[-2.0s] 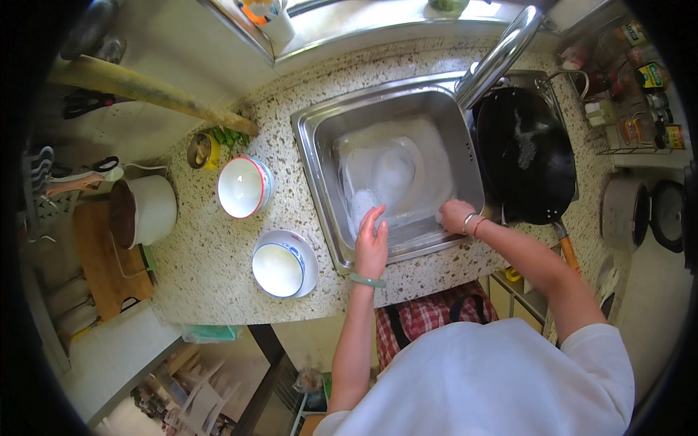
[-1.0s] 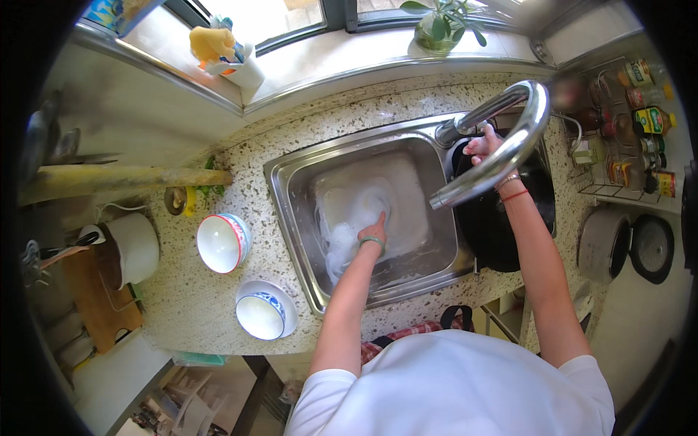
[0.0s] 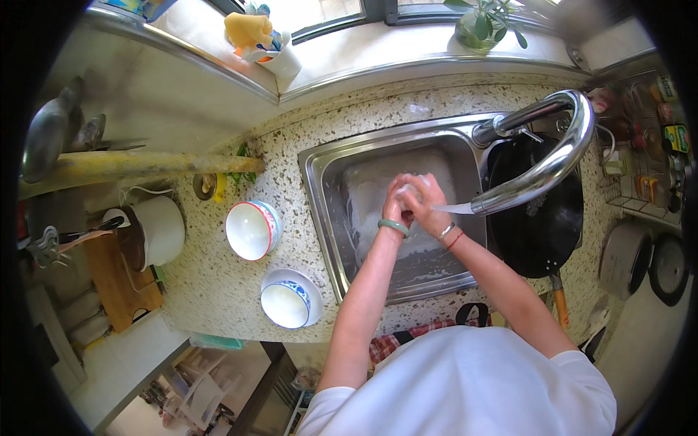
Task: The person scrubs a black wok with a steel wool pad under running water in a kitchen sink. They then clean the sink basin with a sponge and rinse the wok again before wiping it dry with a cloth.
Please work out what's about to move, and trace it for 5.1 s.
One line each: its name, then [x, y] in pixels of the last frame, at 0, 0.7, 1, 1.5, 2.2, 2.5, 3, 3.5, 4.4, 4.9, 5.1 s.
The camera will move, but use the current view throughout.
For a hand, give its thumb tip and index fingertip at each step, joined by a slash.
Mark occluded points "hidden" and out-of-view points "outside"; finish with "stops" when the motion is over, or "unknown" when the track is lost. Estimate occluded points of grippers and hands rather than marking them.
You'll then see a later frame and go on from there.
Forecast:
small white dishcloth: [406, 192] [420, 190] [422, 180] [418, 174] [409, 197] [427, 188] [402, 185] [399, 223] [411, 205] [403, 206] [422, 203]
left hand: [389, 176]/[407, 181] [409, 182]/[421, 179] [412, 175]/[423, 175] [420, 169]/[426, 167] [405, 195]/[411, 191] [408, 176]/[421, 176] [392, 184]/[390, 178] [379, 219]/[388, 219] [402, 199]/[413, 200] [393, 190]/[406, 195] [402, 188]/[415, 194]
right hand: [404, 195]/[405, 181] [427, 171]/[428, 173] [419, 204]/[415, 194] [428, 171]/[419, 163] [408, 181]/[407, 190] [425, 196]/[424, 185] [404, 187]/[399, 173] [411, 202]/[406, 202] [399, 218]/[406, 222] [386, 237]/[394, 234] [412, 182]/[417, 189]

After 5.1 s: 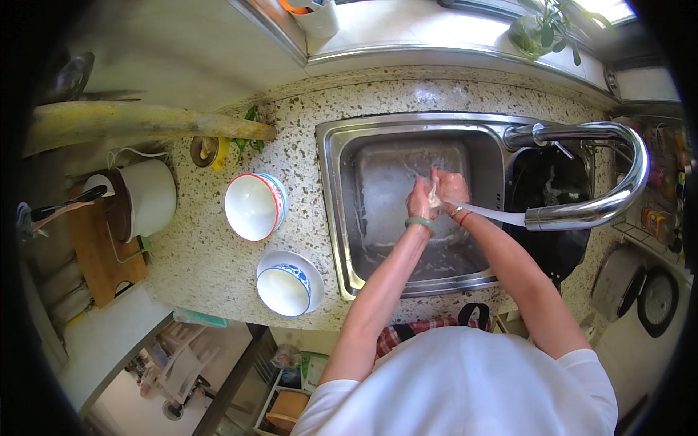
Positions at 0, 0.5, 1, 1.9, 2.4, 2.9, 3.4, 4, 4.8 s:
small white dishcloth: [434, 196] [430, 196] [419, 191] [412, 178] [441, 190] [430, 169] [421, 208] [430, 215] [401, 250]
left hand: [415, 178]/[427, 185] [413, 184]/[421, 191] [406, 180]/[420, 184] [400, 171]/[413, 170] [428, 176]/[441, 181] [435, 172]/[430, 167] [411, 183]/[424, 182] [421, 199]/[422, 194] [405, 214]/[409, 219]
right hand: [428, 173]/[431, 181] [441, 168]/[441, 174] [401, 215]/[407, 215] [412, 193]/[410, 188] [446, 173]/[440, 183] [434, 158]/[429, 171] [431, 178]/[416, 181] [438, 173]/[421, 183] [413, 230]/[411, 239]

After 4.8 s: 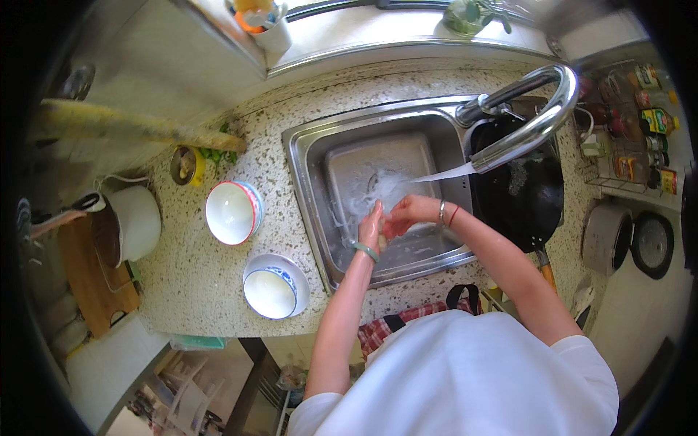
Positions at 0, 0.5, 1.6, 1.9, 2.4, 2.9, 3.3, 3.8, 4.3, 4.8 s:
small white dishcloth: [382, 240] [392, 150] [344, 201] [347, 193] [347, 193] [347, 193] [347, 193] hidden hidden hidden
black wok with wooden handle: [517, 183] [517, 183] [517, 183] [517, 183] [510, 180] [523, 210] [468, 254] [403, 223] [390, 213] [392, 209]
steel wool pad: [518, 174] [518, 174] [518, 174] [518, 174] [518, 174] [518, 174] [518, 174] [518, 174] [518, 174] [406, 186]
left hand: [381, 204]/[386, 210] [395, 143]/[398, 146] [365, 192]/[347, 184] [441, 203]/[441, 204] [507, 232]/[506, 238] [514, 273]/[516, 271] [465, 320]/[470, 310] [369, 247]/[381, 250] [377, 268]/[365, 254] [379, 266]/[373, 267]
right hand: [389, 215]/[388, 226] [426, 154]/[405, 154] [422, 188]/[414, 186] [492, 178]/[489, 170] [544, 226]/[549, 237] [534, 303]/[539, 295] [498, 346]/[506, 339] [408, 288]/[415, 293] [365, 280]/[366, 288] [402, 210]/[397, 192]

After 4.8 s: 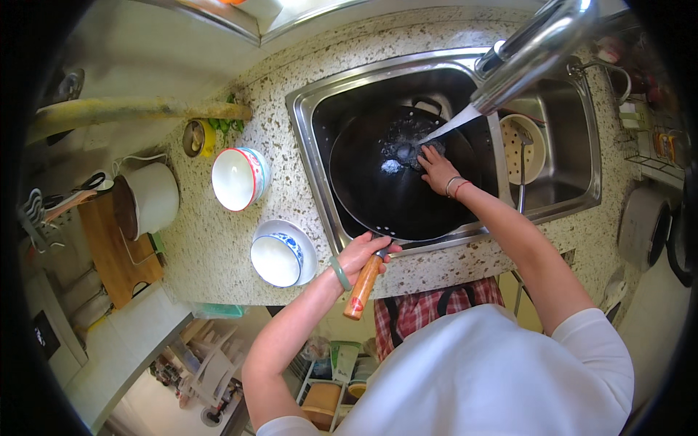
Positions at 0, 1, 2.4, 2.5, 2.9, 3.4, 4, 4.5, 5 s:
black wok with wooden handle: [404, 174] [393, 175] [393, 173] [391, 174] [394, 173] [380, 171] [375, 171] [379, 174] [381, 175]
steel wool pad: [426, 152] [377, 175] [365, 145] [351, 185] [401, 163] [403, 165] [386, 217] [400, 217] [407, 189]
left hand: [390, 237]/[384, 238] [393, 240]/[386, 245] [394, 239]/[387, 244] [394, 240]/[387, 243] [390, 241]/[385, 245] [390, 238]/[386, 248] [393, 247]/[393, 256] [401, 251]/[400, 258] [406, 251]/[405, 256]
right hand: [422, 177]/[417, 158] [380, 193]/[379, 175] [365, 165]/[366, 145] [363, 201]/[357, 188] [410, 183]/[402, 170] [413, 180]/[405, 173] [393, 224]/[399, 219] [408, 221]/[412, 216] [412, 194]/[413, 189]

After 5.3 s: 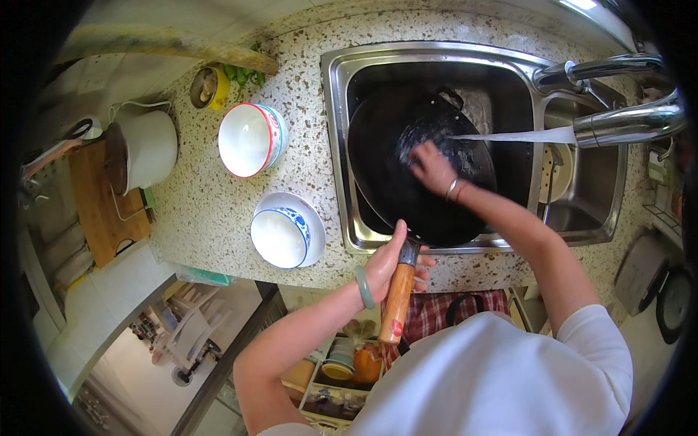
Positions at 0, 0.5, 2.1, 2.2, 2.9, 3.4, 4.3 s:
black wok with wooden handle: [422, 167] [432, 169] [412, 154] [411, 154] [412, 157] [413, 160] [418, 156]
steel wool pad: [412, 156] [394, 214] [445, 131] [443, 130] hidden hidden [433, 122]
left hand: [403, 221]/[426, 251] [385, 211]/[419, 243] [418, 246]/[411, 257] stops
right hand: [415, 166]/[416, 155] [405, 224]/[406, 215] [447, 146]/[444, 141] [447, 144]/[443, 140] [455, 158]/[455, 154] [457, 156]/[454, 149] [439, 136]/[436, 127]

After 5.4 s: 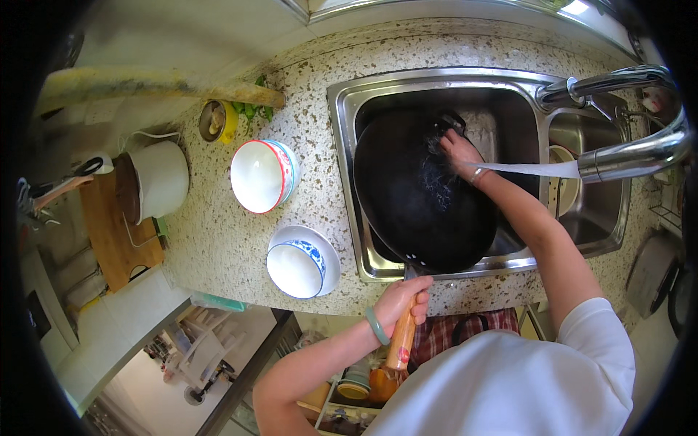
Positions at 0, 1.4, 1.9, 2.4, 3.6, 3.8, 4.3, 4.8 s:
black wok with wooden handle: [424, 191] [423, 190] [422, 191] [424, 192] [491, 214] [507, 206] [479, 220] [451, 212]
steel wool pad: [437, 143] [445, 191] [447, 182] [386, 223] [537, 165] [550, 173] [546, 172] [466, 225]
left hand: [430, 277]/[424, 287] [429, 276]/[422, 286] [429, 276]/[422, 287] [428, 277]/[423, 287] [433, 317]/[421, 335] [443, 329]/[418, 329] [417, 329]/[395, 294] [393, 313]/[391, 277]
right hand: [449, 151]/[444, 145] [451, 203]/[445, 195] [452, 200]/[447, 191] [397, 231]/[401, 225] [550, 156]/[540, 152] [565, 166]/[555, 162] [546, 178]/[544, 165] [470, 258]/[472, 229]

